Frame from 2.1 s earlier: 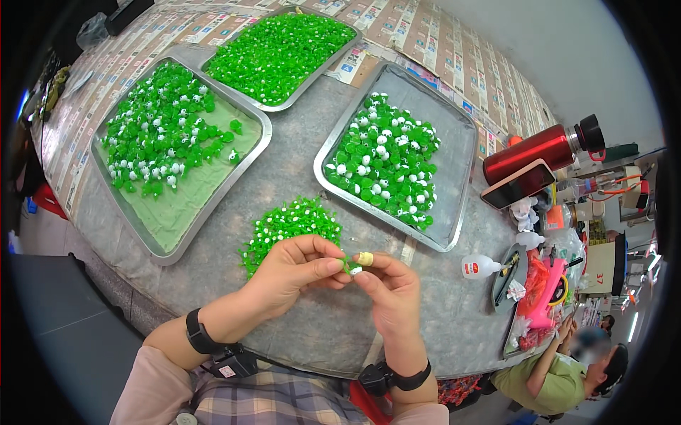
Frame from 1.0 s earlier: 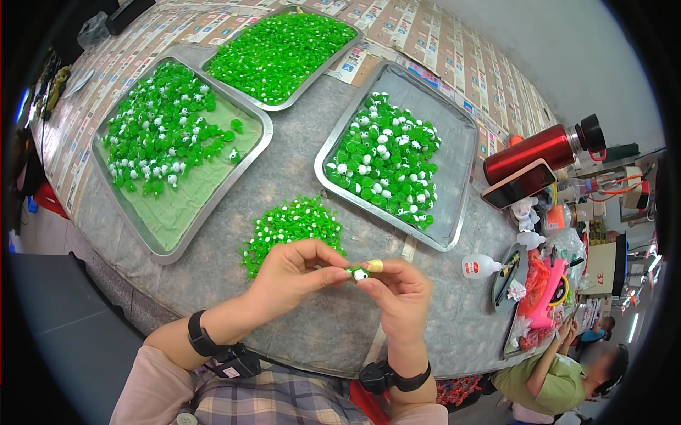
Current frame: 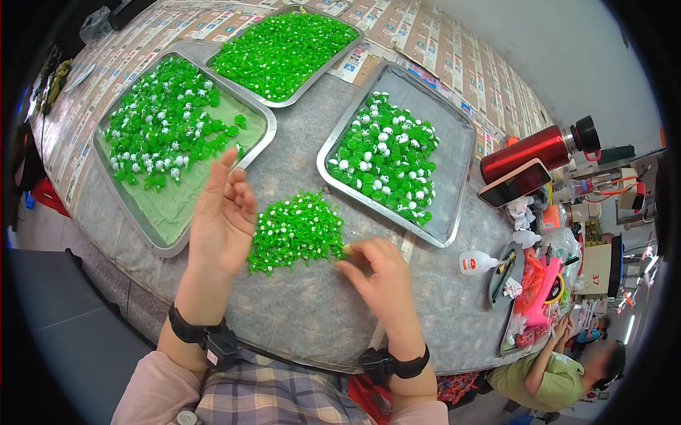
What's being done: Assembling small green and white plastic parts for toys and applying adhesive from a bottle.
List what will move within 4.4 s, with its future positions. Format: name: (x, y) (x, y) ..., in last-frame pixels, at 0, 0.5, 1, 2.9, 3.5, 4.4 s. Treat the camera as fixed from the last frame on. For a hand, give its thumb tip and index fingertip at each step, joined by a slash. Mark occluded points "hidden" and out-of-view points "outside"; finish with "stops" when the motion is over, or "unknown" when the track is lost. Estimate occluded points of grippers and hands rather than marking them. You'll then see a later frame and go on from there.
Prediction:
white plastic glue bottle: (476, 262) (476, 262) (476, 262) (441, 296) (431, 296) (477, 260)
small green plastic sprig: (342, 255) (352, 261) stops
left hand: (218, 167)/(234, 155) (337, 253)/(345, 238) (338, 261)/(350, 256) (341, 259)/(345, 261) unknown
right hand: (345, 262)/(354, 252) (361, 266)/(366, 260) (516, 279)/(522, 271) (419, 319)/(456, 282) (423, 320)/(450, 284) (466, 235)/(473, 229)

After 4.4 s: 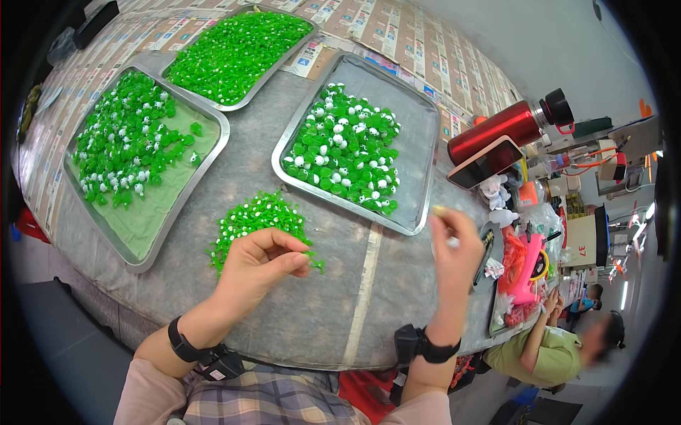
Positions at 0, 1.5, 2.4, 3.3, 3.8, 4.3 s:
white and green toy figure: hidden (331, 262) (317, 255) hidden hidden hidden
left hand: (303, 256)/(301, 250) (306, 260)/(309, 254) (292, 252)/(290, 247) (310, 263)/(321, 259) (309, 263)/(315, 258) (314, 275)/(321, 268)
right hand: (437, 221)/(444, 214) (337, 269)/(340, 251) (337, 264)/(337, 247) (389, 261)/(361, 237) (407, 266)/(371, 255) (446, 254)/(462, 241)

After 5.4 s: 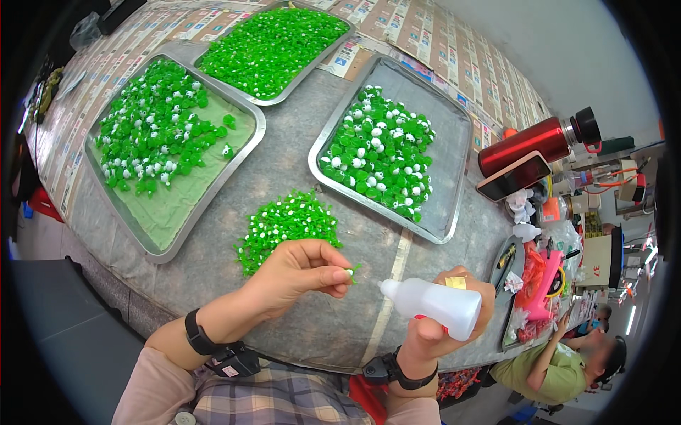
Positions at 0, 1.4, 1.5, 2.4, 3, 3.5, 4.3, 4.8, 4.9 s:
white plastic glue bottle: (435, 305) (442, 304) (486, 288) (473, 251) stops
left hand: (342, 271)/(347, 269) (341, 274)/(344, 264) (341, 274)/(344, 264) (337, 268)/(341, 256) (345, 278)/(350, 266) (337, 266)/(342, 257) (343, 286)/(342, 275) (220, 175)/(244, 161) (232, 181)/(260, 170)
right hand: (396, 339)/(454, 286) (425, 328)/(468, 285) (485, 297)/(498, 270) (486, 247)/(504, 239) (365, 274)/(367, 255) (367, 273)/(369, 252) (363, 281)/(356, 263) (346, 254)/(345, 226) (319, 250)/(315, 221)

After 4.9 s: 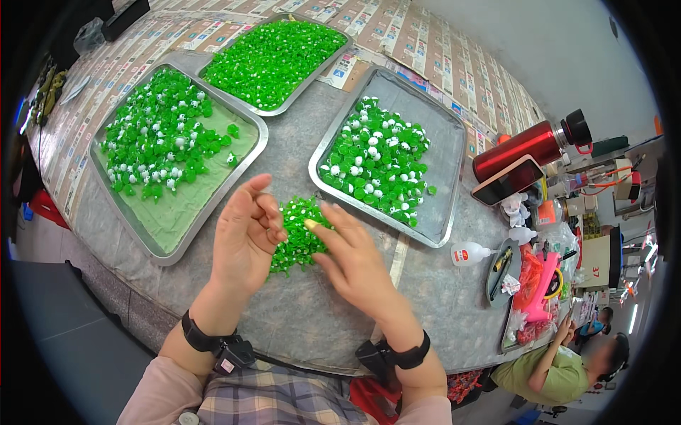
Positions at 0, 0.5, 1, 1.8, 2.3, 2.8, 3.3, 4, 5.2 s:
white plastic glue bottle: (468, 254) (468, 254) (468, 254) (468, 254) (501, 264) (453, 313) (436, 307) (454, 306) (473, 256)
bunch of small green sprigs: (312, 236) (365, 279) stops
small green plastic sprig: hidden hidden (382, 264) (355, 258) (359, 273) (363, 279) (363, 279) (362, 274) (358, 272)
left hand: (239, 188)/(264, 178) (303, 232)/(320, 231) (355, 304)/(357, 306) (348, 257)/(359, 252) (351, 269)/(366, 269) (353, 275)/(360, 275) (352, 274)/(360, 277) (354, 275)/(359, 271) (351, 275)/(352, 267)
right hand: (320, 255)/(316, 226) (392, 278)/(393, 266) (385, 270)/(389, 258) (488, 273)/(509, 264) (499, 270)/(497, 252) (445, 353)/(468, 302) (400, 337)/(457, 290) (467, 337)/(469, 293) (492, 241)/(513, 228)

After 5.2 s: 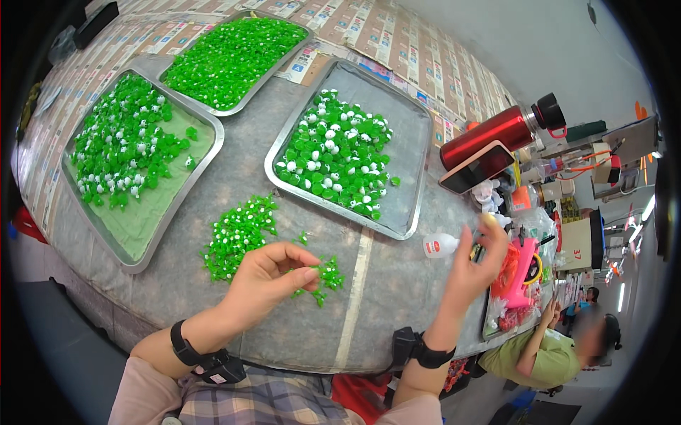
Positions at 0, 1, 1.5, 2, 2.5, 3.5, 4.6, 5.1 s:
white plastic glue bottle: (439, 245) (439, 245) (439, 245) (439, 245) (439, 245) (439, 245) (403, 310) (411, 305)
small green plastic sprig: (319, 269) (323, 268) (323, 277) (326, 286) hidden hidden hidden hidden
white and green toy figure: (395, 181) (337, 271) (331, 278) (333, 285) hidden hidden hidden hidden
small green plastic sprig: hidden hidden hidden hidden (350, 278) (322, 278) (322, 272) (322, 271)
left hand: (312, 272)/(313, 264) (313, 269)/(314, 264) (316, 281)/(315, 274) (319, 292)/(316, 283) (184, 181)/(211, 168) (314, 275)/(323, 271) (313, 272)/(318, 270) (313, 270)/(316, 272)
right hand: (462, 230)/(485, 216) (340, 280)/(341, 261) (334, 287)/(335, 266) (336, 292)/(330, 271) (359, 283)/(362, 269) (477, 257)/(492, 247) (360, 341)/(422, 293) (371, 333)/(432, 287)

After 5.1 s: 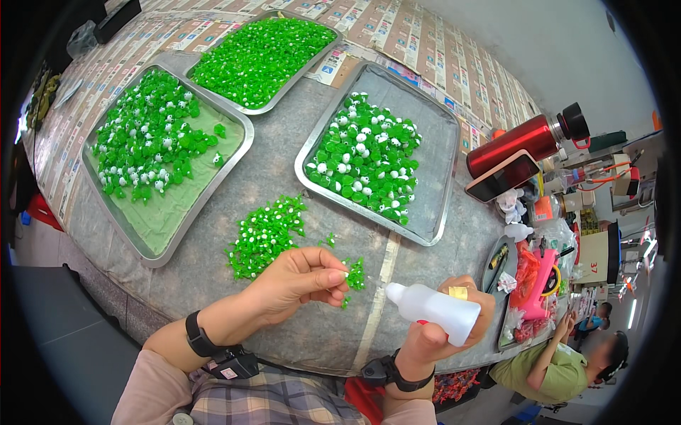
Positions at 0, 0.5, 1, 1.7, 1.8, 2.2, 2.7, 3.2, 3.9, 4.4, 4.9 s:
white plastic glue bottle: (436, 310) (441, 314) (446, 309) (467, 255) stops
small green plastic sprig: (347, 274) (348, 273) (347, 275) (343, 270) (342, 268) (343, 272) (341, 264) (343, 263) (345, 276) (316, 235) hidden
white and green toy figure: hidden hidden hidden hidden hidden (429, 213) (354, 262) (361, 265) (353, 277) (324, 238) hidden
left hand: (338, 273)/(341, 275) (339, 275)/(340, 269) (338, 279)/(342, 268) (335, 272)/(338, 263) (335, 272)/(338, 262) (336, 275)/(339, 266) (330, 263)/(333, 256) (330, 263)/(334, 257) (338, 281)/(338, 272) (298, 237)/(302, 230) (312, 239)/(327, 235)
right hand: (395, 337)/(456, 294) (427, 347)/(461, 299) (444, 320)/(474, 289) (479, 243)/(495, 229) (442, 221)/(449, 205) (422, 227)/(425, 209) (353, 269)/(359, 253) (362, 276)/(365, 255) (358, 281)/(354, 258) (381, 266)/(382, 243) (378, 292)/(383, 283)

